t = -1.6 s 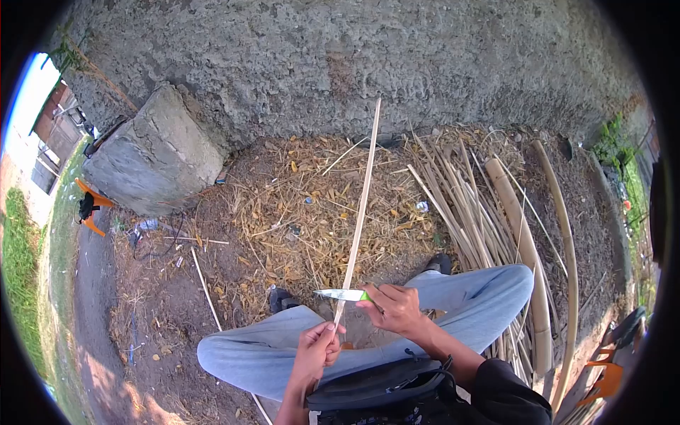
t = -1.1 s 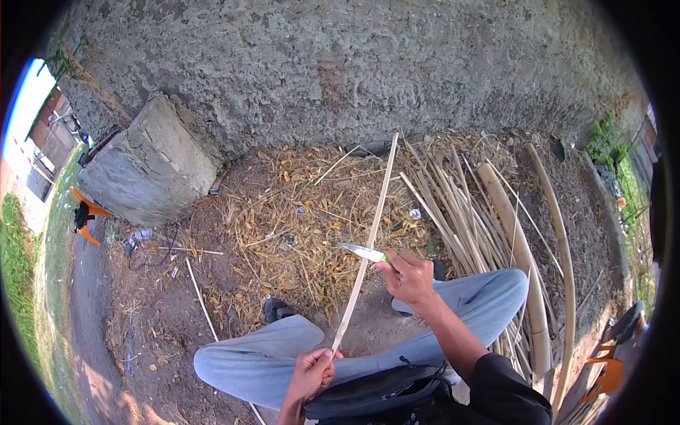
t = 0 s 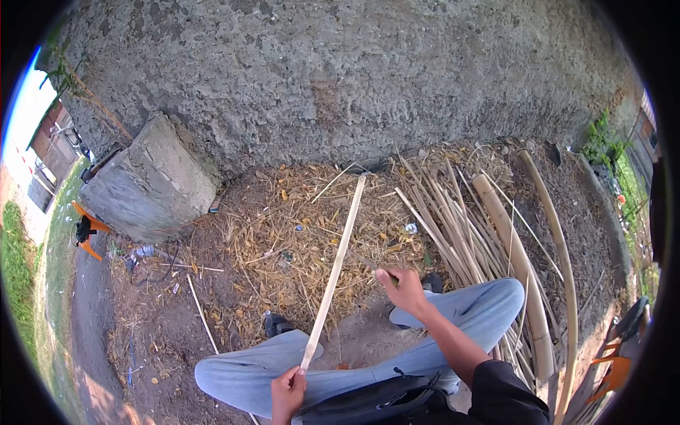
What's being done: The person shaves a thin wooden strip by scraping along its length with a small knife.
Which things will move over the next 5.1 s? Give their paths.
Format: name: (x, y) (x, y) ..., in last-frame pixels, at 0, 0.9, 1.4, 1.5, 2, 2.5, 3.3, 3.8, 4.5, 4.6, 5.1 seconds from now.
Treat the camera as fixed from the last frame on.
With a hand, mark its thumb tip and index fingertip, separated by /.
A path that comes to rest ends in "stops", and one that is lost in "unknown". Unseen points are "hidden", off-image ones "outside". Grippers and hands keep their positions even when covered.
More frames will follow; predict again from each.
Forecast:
thin wooden strip: (336, 272) (340, 254) (345, 258) (345, 256) (360, 268) (342, 274) (352, 283) (348, 287) (335, 296) stops
small green-handled knife: (387, 274) (344, 319) (347, 316) (347, 315) (370, 267) (357, 257) (387, 205) (385, 202) (396, 187) (391, 189) (380, 198)
left hand: (301, 368)/(308, 370) (323, 347)/(332, 349) (326, 348)/(337, 352) (327, 348)/(338, 352) (328, 365)/(339, 369) (316, 372)/(327, 376) (314, 380)/(321, 388) (309, 386)/(317, 393) (293, 394)/(296, 408) stops
right hand: (378, 272)/(381, 271) (344, 327)/(349, 315) (348, 323)/(354, 311) (348, 321)/(354, 311) (371, 272)/(375, 266) (357, 260)/(363, 252) (384, 207)/(390, 203) (386, 200)/(394, 199) (377, 193)/(377, 196) (370, 198)/(375, 198) (372, 204)/(376, 213)

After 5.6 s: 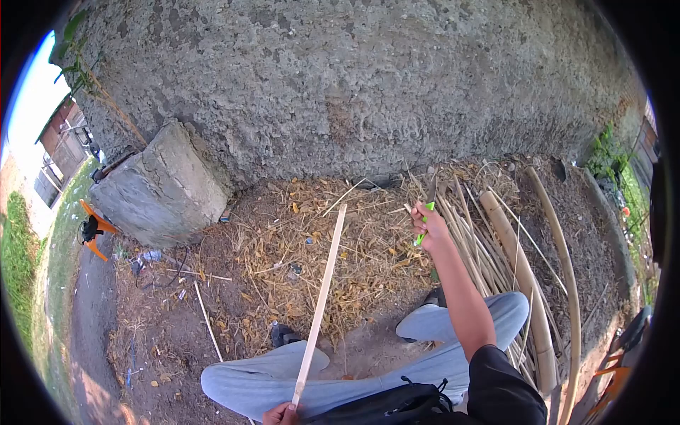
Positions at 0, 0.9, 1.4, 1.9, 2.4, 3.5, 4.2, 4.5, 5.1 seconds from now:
thin wooden strip: (321, 305) (365, 274) (357, 268) (355, 269) (350, 263) (357, 261) (367, 265) (378, 276) (363, 288)
small green-handled knife: (430, 205) (350, 334) (353, 338) (357, 324) (360, 326) (358, 332) (372, 308) (392, 270) (396, 248)
left hand: (292, 404)/(300, 414) (326, 364)/(332, 360) (326, 362)/(335, 362) (330, 363)/(338, 364) (328, 360)/(336, 359) (333, 361)/(339, 356) (337, 366)/(345, 364) (337, 374)/(343, 373) (309, 387)/(307, 405)
right hand: (418, 203)/(416, 209) (352, 340)/(354, 332) (353, 346)/(358, 336) (355, 331)/(365, 323) (356, 333)/(364, 327) (355, 337)/(364, 330) (369, 311)/(377, 306) (388, 274)/(395, 270) (394, 250)/(398, 248)

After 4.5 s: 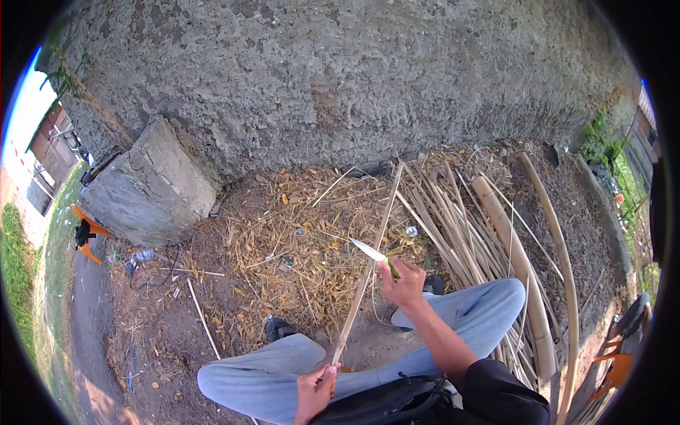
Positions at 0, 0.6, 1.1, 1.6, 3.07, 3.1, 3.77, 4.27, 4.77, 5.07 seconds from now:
thin wooden strip: (370, 266) (355, 279) (342, 297) (341, 311) (305, 314) (309, 313) (262, 302) (285, 290) (340, 280) (346, 278)
small green-handled knife: (384, 259) (387, 236) (386, 222) (394, 218) (424, 200) (418, 203) (361, 367) (383, 276) (374, 273) (365, 277)
left hand: (332, 368)/(339, 366) (304, 383)/(303, 401) (292, 401)/(294, 419) (292, 405)/(293, 422) (275, 423)/outside (275, 423)/outside (270, 414)/(281, 413) (279, 403)/(288, 409) (305, 390)/(309, 403) (311, 392)/(314, 404)
right hand: (380, 263)/(387, 260) (384, 239)/(389, 237) (384, 223)/(391, 219) (392, 219)/(397, 216) (421, 195)/(409, 208) (421, 195)/(409, 208) (375, 383)/(360, 382) (366, 298)/(368, 302) (355, 289)/(354, 290) (343, 291)/(342, 291)

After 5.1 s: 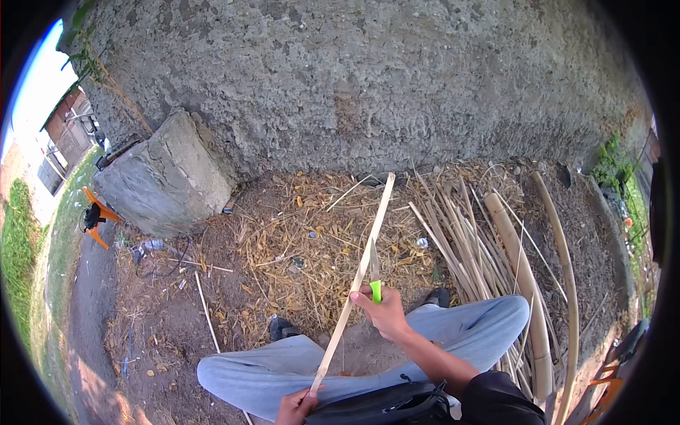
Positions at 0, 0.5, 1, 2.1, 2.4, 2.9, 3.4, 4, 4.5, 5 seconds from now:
thin wooden strip: (357, 283) (360, 276) (367, 264) (352, 230) (354, 234) (359, 253) (352, 267) (348, 286) (358, 236) (359, 251)
small green-handled knife: (376, 283) (379, 275) (383, 267) (346, 316) (344, 316) (368, 264) (369, 250) (432, 207) (341, 311) (352, 293)
left hand: (311, 392)/(313, 405) (315, 383)/(316, 378) (318, 370)/(320, 365) (337, 334)/(342, 338) (334, 337)/(338, 338) (329, 353)/(331, 353) (316, 369)/(318, 366) (303, 379)/(305, 374) (327, 339)/(330, 340) (327, 351)/(330, 351)
right hand: (353, 294)/(352, 294) (357, 286)/(357, 288) (364, 276)/(363, 278) (348, 322)/(354, 311) (346, 324)/(352, 312) (370, 271)/(379, 266) (370, 257)/(379, 253) (423, 209)/(427, 215) (343, 319)/(352, 307) (355, 296)/(365, 289)

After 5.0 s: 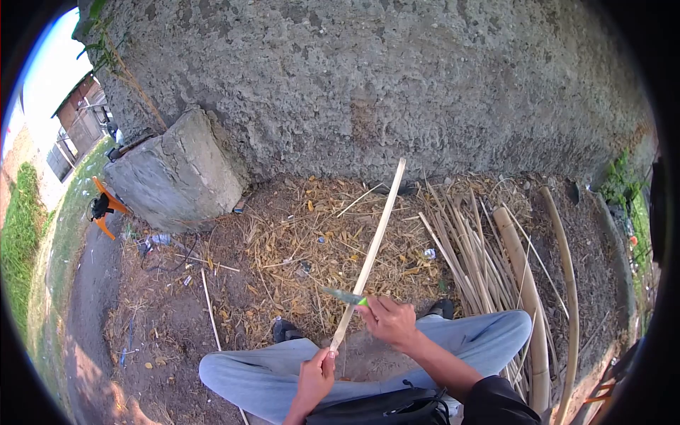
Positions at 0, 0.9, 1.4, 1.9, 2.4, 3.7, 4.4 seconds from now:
thin wooden strip: (370, 259) (372, 305) (357, 255) (365, 249) (360, 248) (381, 293) (342, 250)
small green-handled knife: (360, 301) (436, 232) (355, 317) (355, 323) (357, 316) (429, 233) (347, 324)
left hand: (332, 356)/(335, 356) (306, 392)/(306, 386) (322, 354)/(327, 357) (335, 346)/(342, 355) (335, 350)/(343, 358) (315, 385)/(318, 396) (312, 359)/(322, 368)
right hand: (363, 303)/(373, 297) (435, 228)/(441, 233) (362, 319)/(368, 309) (358, 330)/(365, 320) (360, 321)/(368, 311) (429, 235)/(432, 234) (353, 329)/(357, 318)

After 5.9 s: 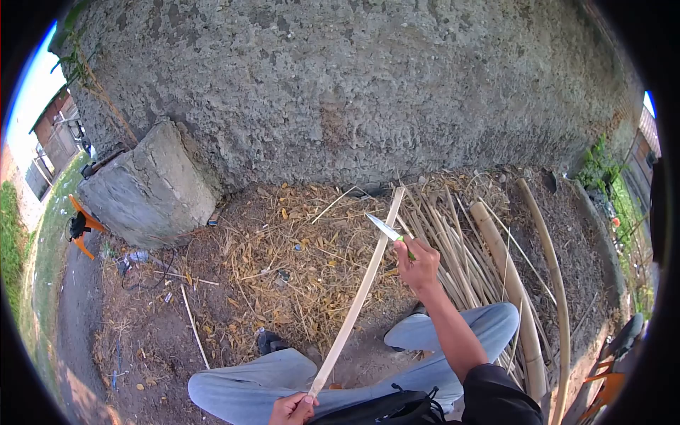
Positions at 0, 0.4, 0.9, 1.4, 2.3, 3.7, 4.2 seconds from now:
thin wooden strip: (363, 292) (361, 307) (338, 283) (340, 260) (351, 253) (352, 298) (345, 289)
small green-handled knife: (396, 237) (416, 219) (398, 258) (346, 312) (337, 318) (412, 222) (393, 262)
left hand: (309, 398)/(315, 406) (302, 402)/(304, 416) (288, 392)/(292, 390) (302, 362)/(312, 369) (317, 363)/(321, 361) (289, 403)/(288, 395) (289, 387)/(287, 382)
right hand: (402, 239)/(406, 235) (418, 219)/(421, 216) (397, 250)/(388, 260) (352, 314)/(354, 306) (338, 325)/(348, 316) (414, 226)/(420, 226) (393, 264)/(392, 265)

